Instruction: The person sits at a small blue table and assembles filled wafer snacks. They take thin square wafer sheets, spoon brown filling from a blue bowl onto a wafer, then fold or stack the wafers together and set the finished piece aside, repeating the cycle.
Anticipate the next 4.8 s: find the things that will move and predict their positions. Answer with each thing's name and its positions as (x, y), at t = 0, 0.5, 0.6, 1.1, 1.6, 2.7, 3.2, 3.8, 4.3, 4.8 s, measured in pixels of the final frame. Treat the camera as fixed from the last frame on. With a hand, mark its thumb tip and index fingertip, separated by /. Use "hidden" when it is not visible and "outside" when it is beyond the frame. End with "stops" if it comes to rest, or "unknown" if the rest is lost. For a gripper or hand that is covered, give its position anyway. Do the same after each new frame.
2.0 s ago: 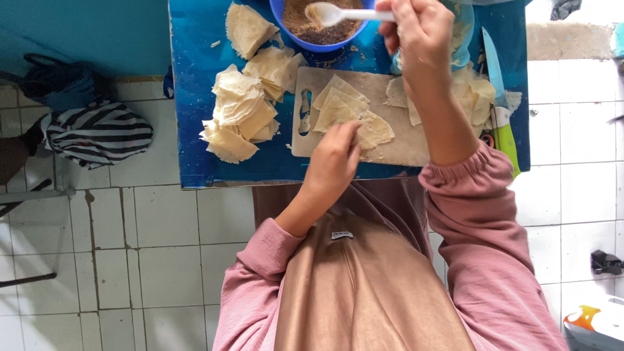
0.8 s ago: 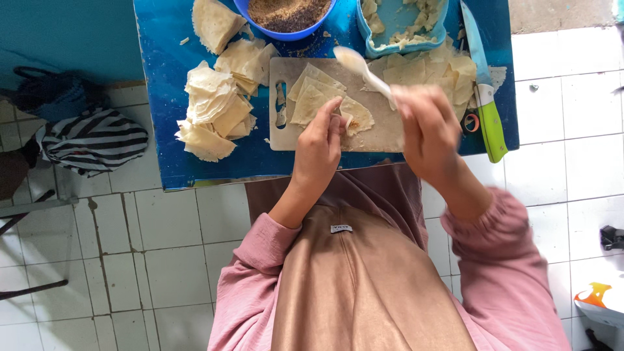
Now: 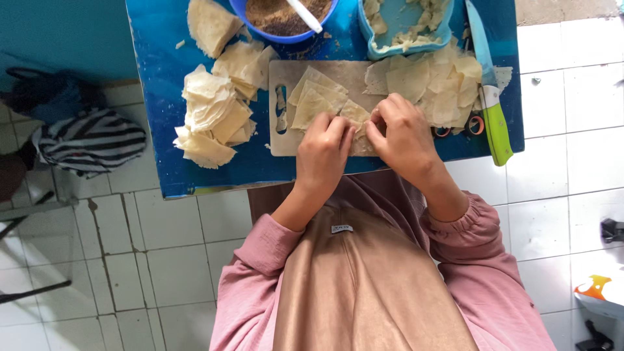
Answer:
thin pale wafer sheet: (357, 121) (352, 121) (351, 119) (353, 116) (353, 115) (352, 121) (353, 119) (353, 113) (358, 74) hidden
left hand: (354, 129)/(348, 127) (350, 131)/(346, 124) (350, 134)/(348, 127) (347, 133)/(347, 121) (348, 130)/(343, 122) (346, 126)/(336, 124) (336, 134)/(339, 120) (335, 118)/(341, 84) (293, 111)/(281, 82) (300, 105)/(297, 92)
right hand: (368, 122)/(378, 120) (362, 124)/(362, 120) (363, 132)/(362, 124) (359, 124)/(367, 122) (357, 126)/(362, 122) (360, 125)/(363, 122) (359, 127)/(361, 122) (357, 117)/(356, 101) (370, 77)/(374, 66) outside/(422, 7)

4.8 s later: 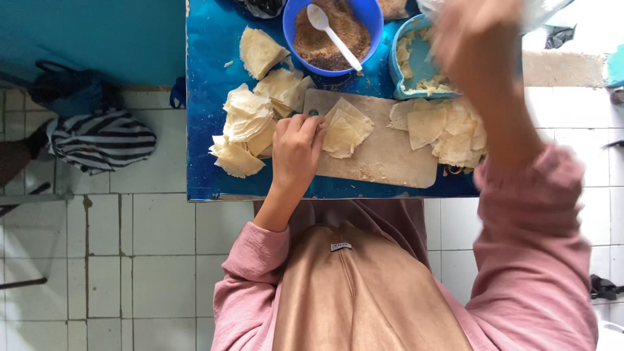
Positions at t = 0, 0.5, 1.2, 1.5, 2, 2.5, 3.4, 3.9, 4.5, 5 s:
white plastic spoon: (333, 37) (333, 37) (330, 36) (329, 20) (336, 28) (408, 106) (396, 132) (328, 51) stops
thin pale wafer sheet: (345, 132) (349, 141) (371, 151) (374, 153) (371, 153) (368, 151) (370, 151) (373, 152) (377, 156) (370, 152)
left hand: (323, 130)/(322, 118) (329, 121)/(322, 120) (361, 153)/(353, 145) (362, 157)/(360, 143) (360, 154)/(360, 139) (354, 155)/(350, 135) (354, 153)/(353, 137) (363, 158)/(366, 150) (361, 159)/(373, 149) (362, 157)/(364, 143)
right hand: (433, 53)/(441, 61) (369, 156)/(363, 151) (340, 55)/(350, 40) (334, 26)/(340, 25) (350, 16)/(342, 20) (438, 100)/(423, 97) (408, 146)/(403, 136) (387, 110)/(391, 108) (386, 155)/(389, 156) (378, 160)/(368, 150)

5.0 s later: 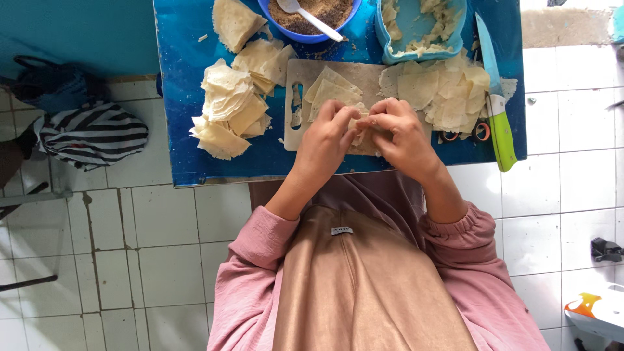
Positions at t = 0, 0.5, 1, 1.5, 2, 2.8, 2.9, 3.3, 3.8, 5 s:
thin pale wafer sheet: (361, 125) (357, 122) (361, 118) (359, 118) (362, 119) (360, 119) (359, 119) (360, 118) (358, 119) (354, 139)
left hand: (355, 132)/(355, 116) (349, 138)/(353, 128) (353, 120)/(350, 113) (343, 135)/(347, 127) (343, 134)/(354, 124) (342, 133)/(351, 125) (342, 134)/(351, 125) (344, 134)/(353, 124) (346, 132)/(354, 117) (344, 141)/(346, 125)
right hand: (372, 134)/(361, 124) (361, 129)/(359, 122) (365, 127)/(367, 123) (367, 131)/(364, 124) (377, 122)/(371, 114) (368, 122)/(370, 114) (367, 123)/(369, 117) (369, 121)/(364, 112) (362, 124)/(367, 122) (359, 145)/(362, 138)

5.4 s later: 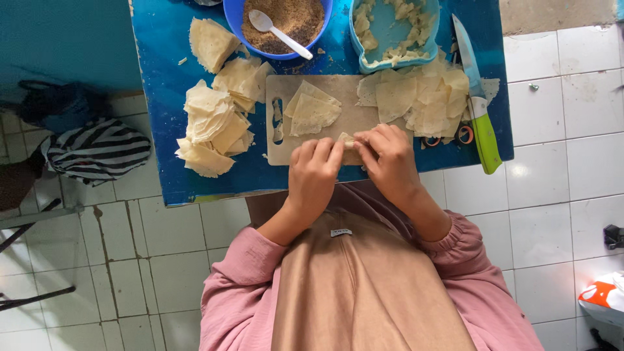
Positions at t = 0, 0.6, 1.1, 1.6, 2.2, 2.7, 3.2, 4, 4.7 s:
white plastic spoon: (280, 34) (280, 34) (280, 34) (280, 34) (280, 34) (284, 29) (279, 9) (280, 7) (340, 40)
thin pale wafer sheet: (348, 142) (346, 139) (344, 123) hidden hidden hidden hidden hidden hidden
thin pale wafer sheet: (314, 111) (314, 111) (314, 111) (314, 111) (332, 130) (349, 127) (344, 129) (338, 130) (338, 131)
left hand: (336, 159)/(339, 140) (340, 144)/(334, 115) (295, 132)/(279, 104) (303, 111)/(299, 99) (297, 96)/(292, 94) (342, 133)/(332, 128) (340, 133)/(334, 122) (324, 137)/(319, 115) (323, 137)/(315, 115)
right hand: (358, 146)/(358, 137) (354, 143)/(350, 132) (347, 132)/(351, 123) outside (364, 141)/(359, 138) (298, 39)/(304, 21) outside outside (369, 26)/(352, 33)

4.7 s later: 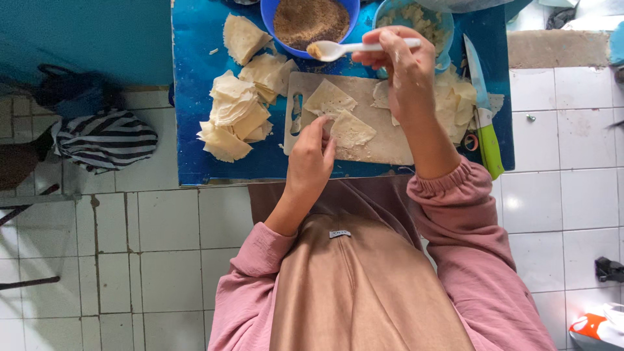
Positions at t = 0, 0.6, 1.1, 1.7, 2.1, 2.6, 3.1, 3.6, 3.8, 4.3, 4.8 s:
white plastic spoon: (361, 48) (371, 145) (345, 36) (329, 28) stops
left hand: (333, 140)/(328, 118) (334, 137)/(327, 113) (346, 135)/(341, 108) (351, 142)/(347, 136) (345, 144)/(341, 124) (345, 154)/(345, 140) (344, 144)/(342, 139) (345, 137)/(341, 134) (341, 138)/(339, 133) (343, 129)/(335, 128) (339, 141)/(340, 120)
right hand: (388, 38)/(372, 43) (384, 159)/(377, 148) (354, 41)/(359, 39) (367, 141)/(375, 137) (360, 136)/(359, 122) (361, 145)/(360, 138) (360, 153)/(357, 140) (354, 135)/(359, 132) (359, 139)/(356, 134) (356, 128)/(361, 123) (348, 142)/(350, 134)

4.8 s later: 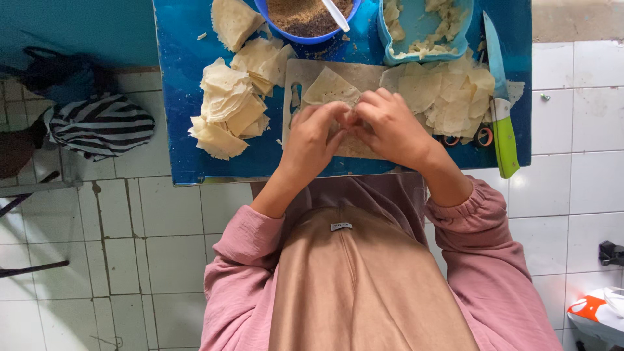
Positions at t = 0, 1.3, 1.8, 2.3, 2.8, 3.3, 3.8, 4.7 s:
white plastic spoon: (333, 12) (333, 12) (333, 12) (333, 12) outside outside outside (365, 112)
thin pale wafer sheet: (348, 122) (359, 116) (360, 111) hidden hidden hidden hidden hidden
thin pale wafer sheet: (330, 88) (330, 88) (330, 88) (330, 88) (353, 96) (336, 111) stops
left hand: (342, 131)/(343, 109) (324, 115)/(317, 83) (319, 100)/(306, 87) (324, 95)/(314, 90) (352, 101)/(348, 90) (330, 110)/(326, 100) (326, 113)/(324, 99) (319, 114)/(309, 88)
right hand: (351, 132)/(353, 123) (361, 120)/(362, 111) (362, 115)/(366, 109) unknown

